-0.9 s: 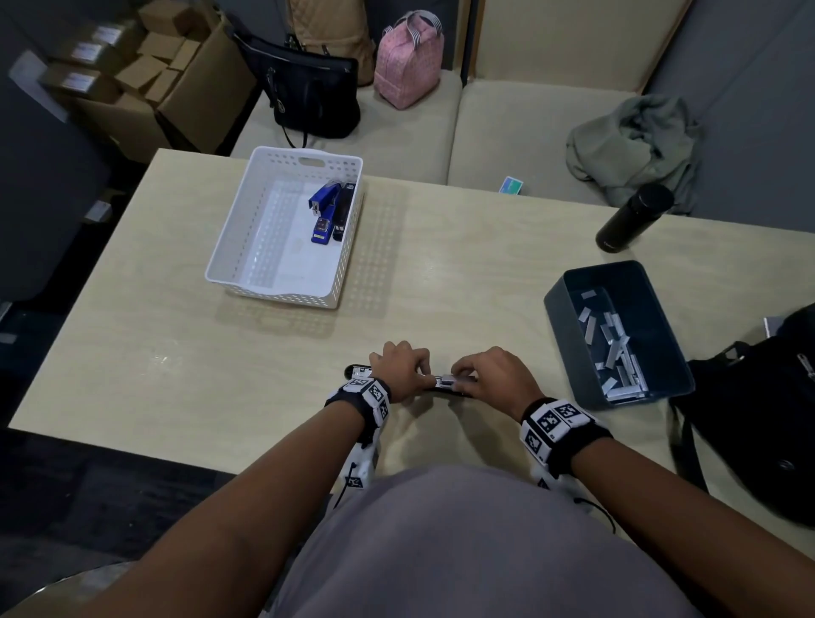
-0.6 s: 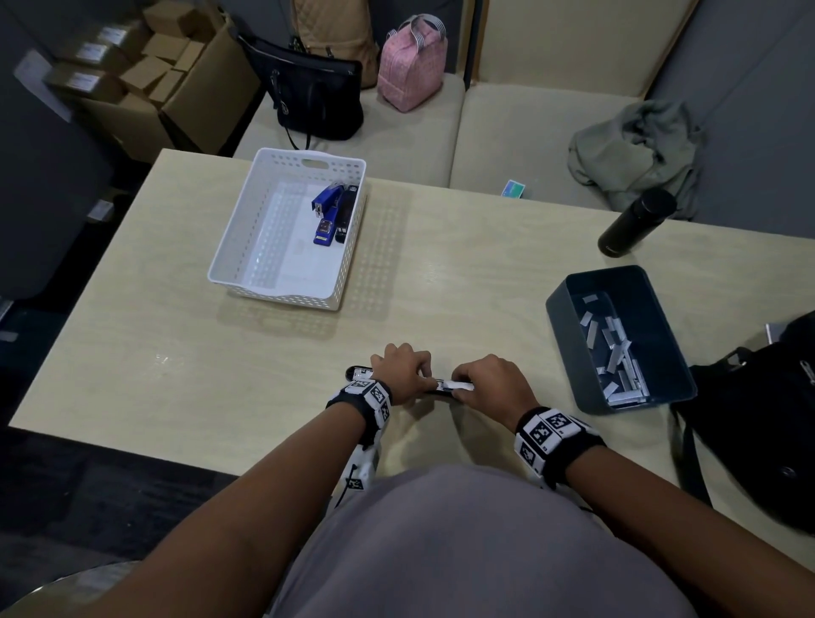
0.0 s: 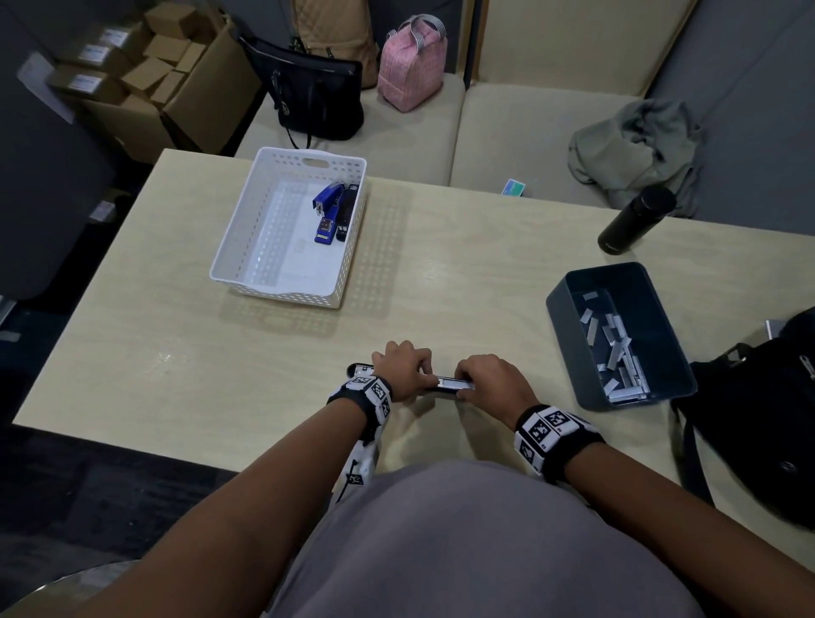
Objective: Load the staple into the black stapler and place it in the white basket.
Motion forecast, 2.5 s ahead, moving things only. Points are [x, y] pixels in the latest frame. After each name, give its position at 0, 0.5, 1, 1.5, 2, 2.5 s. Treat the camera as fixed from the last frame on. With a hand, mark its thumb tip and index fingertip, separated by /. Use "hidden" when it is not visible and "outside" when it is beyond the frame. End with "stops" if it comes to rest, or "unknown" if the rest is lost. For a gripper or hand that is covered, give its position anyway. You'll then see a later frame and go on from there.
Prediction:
black stapler: [433, 385] [425, 378] [456, 375] [466, 354] [354, 241] [297, 195]
left hand: [437, 379]/[426, 376] [388, 388]/[387, 363] [440, 385]/[448, 350] [446, 351]/[463, 330] [355, 226]/[366, 248] [302, 187]/[295, 214]
right hand: [461, 391]/[462, 383] [471, 389]/[476, 370] [486, 410]/[481, 359] [451, 382]/[456, 369] [349, 290]/[366, 250] [352, 297]/[365, 272]

